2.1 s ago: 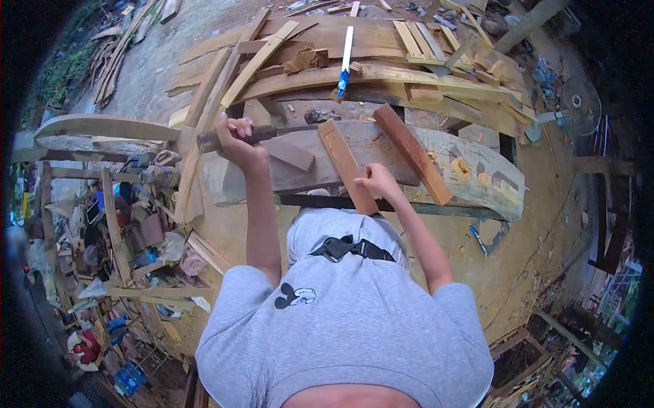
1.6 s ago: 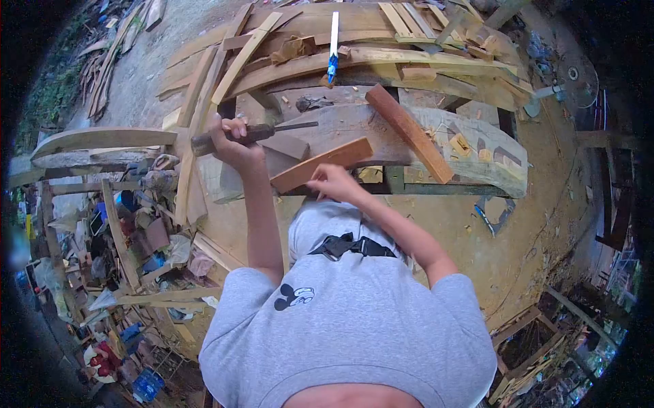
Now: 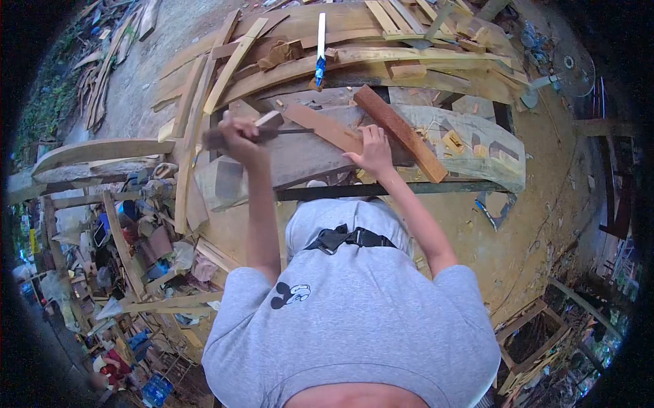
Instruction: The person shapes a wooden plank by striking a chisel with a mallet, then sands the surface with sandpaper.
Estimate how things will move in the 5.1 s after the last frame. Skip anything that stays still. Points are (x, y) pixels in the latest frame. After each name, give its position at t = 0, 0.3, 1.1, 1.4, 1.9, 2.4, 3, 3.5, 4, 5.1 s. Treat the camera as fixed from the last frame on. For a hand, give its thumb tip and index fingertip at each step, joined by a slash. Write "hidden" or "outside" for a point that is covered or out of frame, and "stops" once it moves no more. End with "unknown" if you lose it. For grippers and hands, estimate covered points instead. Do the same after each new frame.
chisel with dark wooden handle: (257, 134) (290, 123) (319, 129) (318, 129) (317, 129) (318, 128) (311, 131) (308, 131) (323, 133) (312, 141)
reddish-brown wooden block mallet: (402, 132) (402, 132) (402, 132) (402, 132) (402, 132) (402, 132) (389, 53) (302, 42) (459, 55) (414, 137)
left hand: (225, 116)/(236, 130) (270, 97)/(276, 115) (309, 100)/(310, 115) (310, 101)/(311, 116) (307, 100)/(311, 115) (315, 104)/(313, 112) (313, 111)/(311, 121) (316, 112)/(313, 121) (329, 114)/(326, 123) (297, 120)/(297, 128)
right hand: (349, 153)/(363, 132) (360, 162)/(375, 146) (345, 159)/(367, 146) (345, 158)/(367, 146) (344, 160)/(366, 146) (345, 162)/(367, 147) (425, 102)/(438, 72) (394, 75)/(358, 10) (389, 88)/(431, 38) (363, 151)/(364, 137)

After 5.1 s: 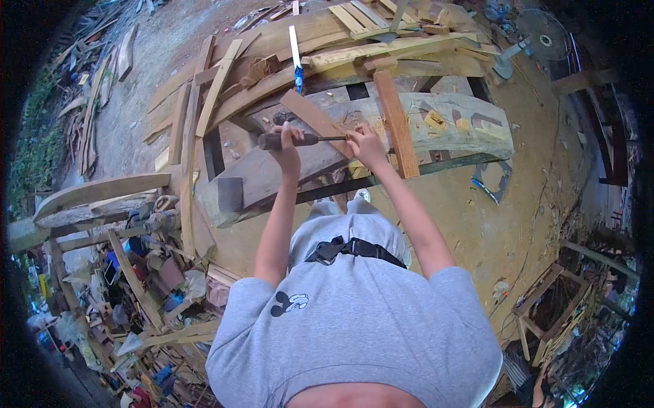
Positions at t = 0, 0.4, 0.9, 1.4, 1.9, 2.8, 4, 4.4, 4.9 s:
chisel with dark wooden handle: (302, 140) (306, 140) (311, 142) (305, 141) (312, 135) (315, 134) (304, 141) (309, 140) (310, 139)
reddish-brown wooden block mallet: (396, 122) (396, 122) (396, 122) (396, 122) (396, 122) (423, 27) (299, 49) (307, 61) (404, 49)
left hand: (285, 123)/(287, 131) (292, 124)/(293, 133) (302, 124)/(303, 134) (293, 119)/(293, 134) (302, 113)/(303, 127) (316, 115)/(315, 122) (300, 122)/(303, 131) stops
right hand: (351, 144)/(350, 131) (348, 141)/(350, 133) (368, 139)/(370, 133) (351, 159)/(352, 142) (352, 159)/(353, 141) (386, 54)/(413, 21) (382, 72)/(359, 32) (384, 75)/(360, 40) (413, 109)/(420, 75)

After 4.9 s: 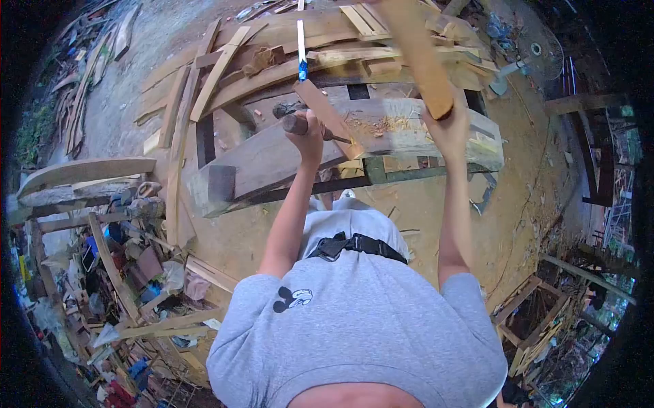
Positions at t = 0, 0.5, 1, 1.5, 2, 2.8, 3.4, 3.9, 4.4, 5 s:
chisel with dark wooden handle: (316, 132) (324, 129) (322, 131) (322, 130) (316, 125) (318, 120) (321, 116) (318, 119) (324, 120) (315, 128)
reddish-brown wooden block mallet: (421, 56) (399, 108) (403, 122) (403, 122) (403, 122) (403, 122) (449, 24) (395, 48) (366, 88) (355, 121)
left hand: (312, 110)/(312, 120) (322, 109)/(323, 120) (322, 111)/(323, 122) (315, 107)/(316, 118) (306, 102)/(307, 116) (320, 100)/(318, 112) (324, 99)/(325, 110) (326, 100)/(323, 109) (329, 102)/(327, 113) (309, 107)/(307, 119)
right hand: (422, 113)/(434, 82) (393, 132)/(406, 123) (345, 135)/(354, 132) (359, 146)/(365, 137) (353, 157)/(359, 142) (414, 118)/(432, 116) (411, 28)/(446, 8) (401, 67)/(440, 27) (406, 94)/(372, 66) (358, 155)/(374, 132)

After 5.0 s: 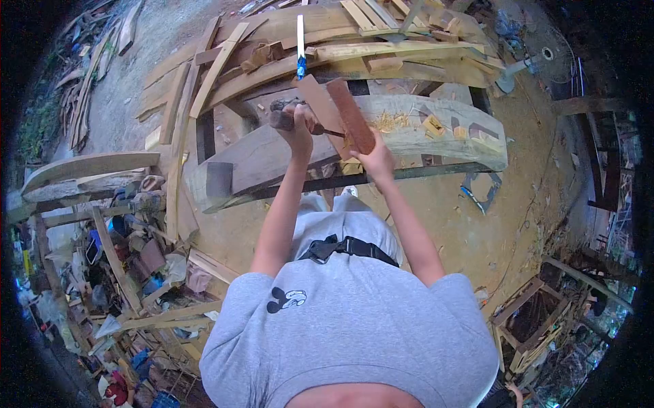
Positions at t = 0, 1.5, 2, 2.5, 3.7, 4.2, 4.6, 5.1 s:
chisel with dark wooden handle: (308, 126) (291, 129) (301, 127) (304, 123) stops
reddish-brown wooden block mallet: (352, 118) (353, 129) (352, 131) (351, 131) (408, 7) (390, 29) (401, 27) (314, 94)
left hand: (301, 105)/(300, 117) (274, 107)/(275, 123) (299, 107)/(295, 119) (308, 103)/(302, 115) (309, 108)/(308, 118) (308, 105)/(308, 117) stops
right hand: (354, 153)/(371, 130) (343, 157)/(368, 137) (340, 157)/(369, 136) (340, 155)/(370, 135) (373, 49)/(399, 2) (348, 79)/(360, 41) (349, 80)/(372, 42) (357, 95)/(358, 58)

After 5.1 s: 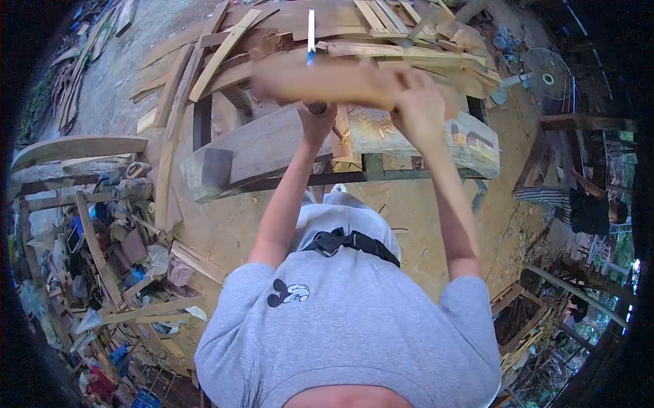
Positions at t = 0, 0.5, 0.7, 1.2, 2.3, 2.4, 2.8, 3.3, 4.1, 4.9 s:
chisel with dark wooden handle: (321, 112) (317, 112) (316, 112) (315, 110) (306, 116) (308, 117) (315, 115) (320, 110) (324, 110) (329, 116)
reddish-brown wooden block mallet: (347, 85) (354, 85) (403, 99) (358, 148) (360, 148) (359, 149) (360, 148) (484, 49) (477, 38) outside
left hand: (332, 95)/(329, 106) (325, 95)/(323, 104) (324, 95)/(321, 106) (323, 92)/(317, 101) (300, 95)/(295, 107) (304, 96)/(298, 108) (317, 96)/(312, 106) (329, 95)/(324, 103) (338, 102)/(333, 111) (339, 101)/(332, 105)
right hand: (388, 92)/(401, 58) (400, 119)/(397, 84) (387, 135)/(402, 113) (351, 172)/(370, 159) (352, 172)/(368, 160) (353, 171)/(368, 160) (355, 171)/(367, 158) (427, 69)/(466, 49) (406, 78)/(442, 46) (424, 67)/(470, 35)

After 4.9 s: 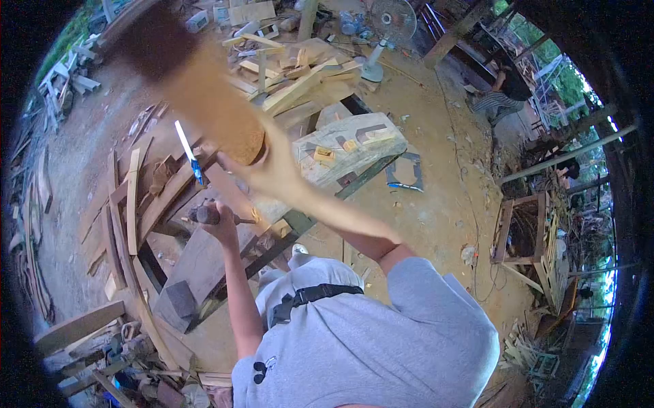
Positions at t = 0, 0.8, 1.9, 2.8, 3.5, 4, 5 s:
chisel with dark wooden handle: (222, 217) (220, 215) (207, 230) (204, 237) (212, 228) (214, 225) (217, 222)
reddish-brown wooden block mallet: (199, 92) (249, 114) (272, 217) (271, 217) (271, 216) (270, 215) (213, 186)
left hand: (221, 200)/(219, 208) (222, 201)/(223, 209) (186, 221)/(189, 228) (183, 229)/(188, 240) (205, 213)/(207, 224) (210, 210)/(211, 220) (218, 207)/(222, 216)
right hand: (222, 158)/(233, 102) (277, 151)/(262, 121) (272, 238)/(289, 213) (273, 238)/(288, 211) (274, 239)/(289, 212) (275, 235)/(284, 209) (237, 171)/(208, 153)

